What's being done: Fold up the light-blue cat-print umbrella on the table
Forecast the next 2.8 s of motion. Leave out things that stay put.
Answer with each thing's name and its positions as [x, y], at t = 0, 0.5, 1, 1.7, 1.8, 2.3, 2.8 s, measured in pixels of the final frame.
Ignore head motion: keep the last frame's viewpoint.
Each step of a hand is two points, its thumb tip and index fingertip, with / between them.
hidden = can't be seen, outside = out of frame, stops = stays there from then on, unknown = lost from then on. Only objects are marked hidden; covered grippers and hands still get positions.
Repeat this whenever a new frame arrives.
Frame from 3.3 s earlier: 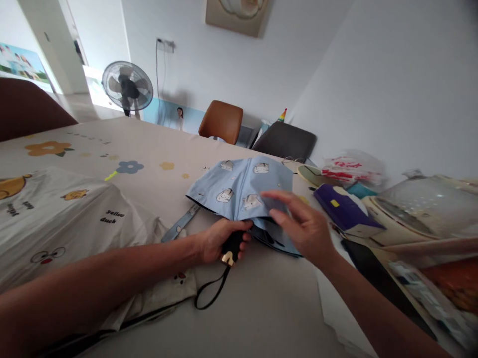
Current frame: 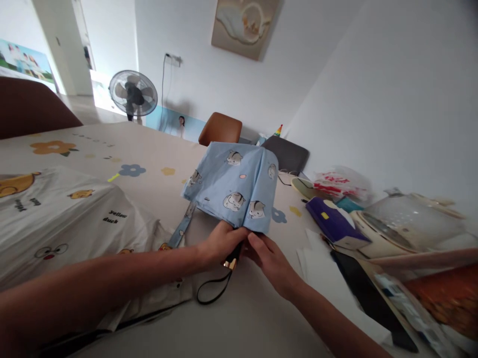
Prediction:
light-blue cat-print umbrella: [239, 192] [242, 199] [259, 205] [260, 203] [267, 202] [300, 211] [253, 205]
left hand: [248, 232]/[247, 240] [252, 247]/[255, 244] unknown
right hand: [248, 235]/[236, 238] [242, 221]/[234, 219] [253, 222]/[245, 219] [256, 224]/[253, 226] [263, 221]/[265, 225] [288, 228]/[292, 243] [253, 225]/[257, 239]

